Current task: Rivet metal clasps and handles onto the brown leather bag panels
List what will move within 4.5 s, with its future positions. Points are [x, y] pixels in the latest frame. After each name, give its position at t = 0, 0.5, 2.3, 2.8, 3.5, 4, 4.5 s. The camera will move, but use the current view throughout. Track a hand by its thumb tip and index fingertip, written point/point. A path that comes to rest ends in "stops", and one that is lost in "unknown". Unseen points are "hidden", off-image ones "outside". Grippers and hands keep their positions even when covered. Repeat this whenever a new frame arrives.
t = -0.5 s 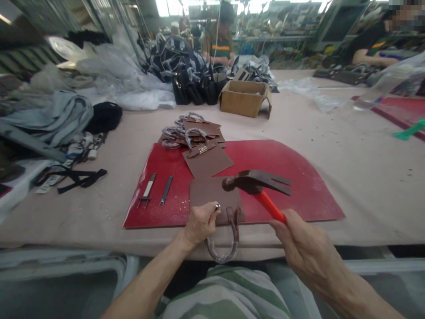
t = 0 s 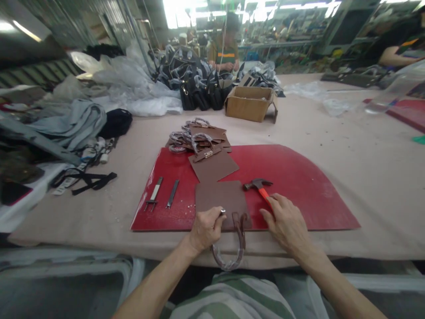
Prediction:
claw hammer with orange and black handle: [271, 204] [279, 218] [273, 205] [271, 204] [275, 210] [276, 210] [281, 216]
brown leather bag panel with handle: [214, 165] [214, 165] [214, 165] [216, 167] [215, 179] [219, 197] [219, 199]
thin round metal punch: [222, 212] [188, 191] [183, 194] stops
left hand: [222, 217]/[225, 216] [193, 194]/[192, 194] unknown
right hand: [264, 210]/[264, 203] [234, 231]/[230, 210] [273, 204]/[272, 196] [278, 208]/[274, 196] [273, 207]/[271, 196] [270, 207]/[270, 197] [251, 206]/[253, 192]

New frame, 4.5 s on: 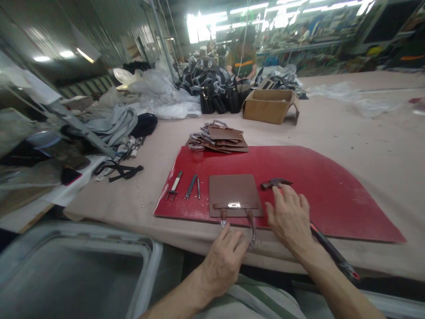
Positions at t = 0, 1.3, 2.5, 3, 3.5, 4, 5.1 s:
two-pronged metal punch: [175, 184] [175, 184] [175, 183] [171, 181] [173, 194] [174, 192] [203, 198]
left hand: [240, 251]/[248, 248] [187, 184]/[185, 185] [178, 184]/[171, 185] [177, 182]/[173, 183] [180, 199]/[180, 193] [182, 197]/[182, 193] [210, 204]/[213, 197]
right hand: [269, 203]/[270, 189] [228, 219]/[232, 202] stops

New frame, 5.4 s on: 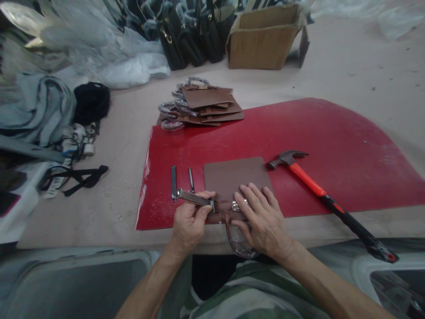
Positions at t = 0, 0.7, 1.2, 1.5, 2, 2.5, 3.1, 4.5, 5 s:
claw hammer with orange and black handle: [323, 196] [323, 196] [323, 196] [323, 196] [323, 196] [323, 196] [329, 215] [338, 208] [338, 208]
two-pronged metal punch: [196, 199] [196, 203] [192, 196] [196, 201] [201, 204] [209, 202] [213, 196] [213, 203] [181, 204]
left hand: [208, 205]/[211, 197] [207, 207]/[210, 203] [204, 203]/[207, 199] [206, 206]/[209, 201] [210, 208]/[214, 204] [213, 209]/[219, 202] [216, 208]/[223, 201] [217, 209]/[222, 201] [203, 208]/[202, 200]
right hand: [235, 218]/[234, 195] [234, 219]/[235, 196] [234, 219]/[235, 196] [235, 219]/[236, 196] [235, 218]/[236, 196] [277, 198]/[279, 178] [311, 204]/[320, 212] [282, 208]/[286, 182] [252, 216]/[269, 186]

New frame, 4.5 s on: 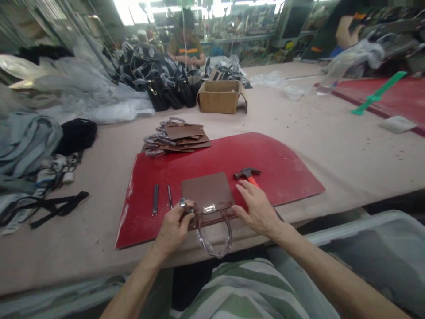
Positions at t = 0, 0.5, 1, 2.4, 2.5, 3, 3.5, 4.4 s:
claw hammer with orange and black handle: [260, 193] [260, 193] [260, 193] [260, 193] [260, 193] [260, 193] [260, 193] [266, 204]
two-pronged metal punch: [187, 207] [162, 209] [199, 199] [211, 200] [212, 199] [212, 200] [213, 198] [224, 199]
left hand: [190, 212]/[194, 206] [179, 211]/[179, 207] [210, 202]/[211, 199] [219, 204]/[220, 200] [220, 204]/[221, 200] [220, 204]/[221, 200] [221, 203]/[222, 200] [225, 206]/[229, 199]
right hand: [236, 204]/[238, 186] [219, 217]/[229, 192] [233, 212]/[227, 196] [221, 223]/[228, 194] [222, 223]/[228, 194] [221, 224]/[228, 195] [222, 222]/[228, 194] [263, 203]/[264, 201]

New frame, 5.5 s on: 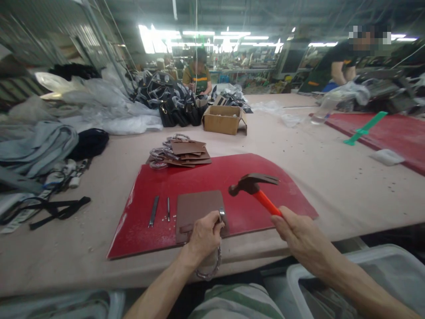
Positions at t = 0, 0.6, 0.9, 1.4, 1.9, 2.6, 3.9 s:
claw hammer with orange and black handle: [276, 214] [265, 217] stops
two-pronged metal punch: [221, 217] [217, 216] [166, 199] [137, 207] [136, 215] stops
left hand: [220, 225]/[225, 223] [218, 222]/[224, 219] [177, 202]/[177, 204] [152, 216]/[146, 222] [172, 215]/[171, 217] [197, 230]/[197, 230] [189, 237]/[197, 237]
right hand: [270, 218]/[280, 232] [221, 230]/[218, 213] [218, 232]/[218, 213] [210, 234]/[209, 212] [213, 230]/[211, 212] [213, 225]/[212, 224] [225, 236]/[216, 228]

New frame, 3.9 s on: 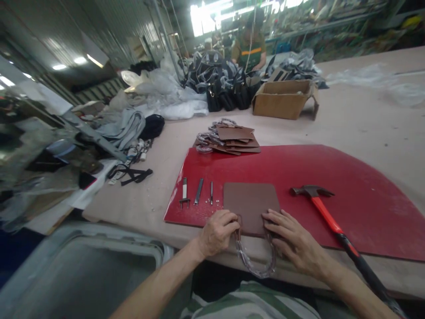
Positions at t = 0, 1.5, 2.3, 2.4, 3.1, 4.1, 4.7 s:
claw hammer with orange and black handle: [339, 233] [339, 233] [339, 233] [339, 233] [339, 233] [342, 234] [353, 220]
flat dark steel punch: [199, 191] [227, 196] [243, 214] [244, 214] [245, 214] [249, 217] [250, 214]
left hand: [232, 226]/[240, 229] [231, 200]/[224, 196] [244, 218]/[243, 213] [244, 218]/[243, 213] [244, 218]/[247, 214] [249, 221]/[253, 217] [249, 221]/[254, 218]
right hand: [275, 239]/[263, 227] [252, 233]/[254, 212] [252, 234]/[253, 214] [252, 233]/[253, 214] [253, 234]/[252, 214] [325, 225]/[330, 219] [333, 224]/[342, 242]

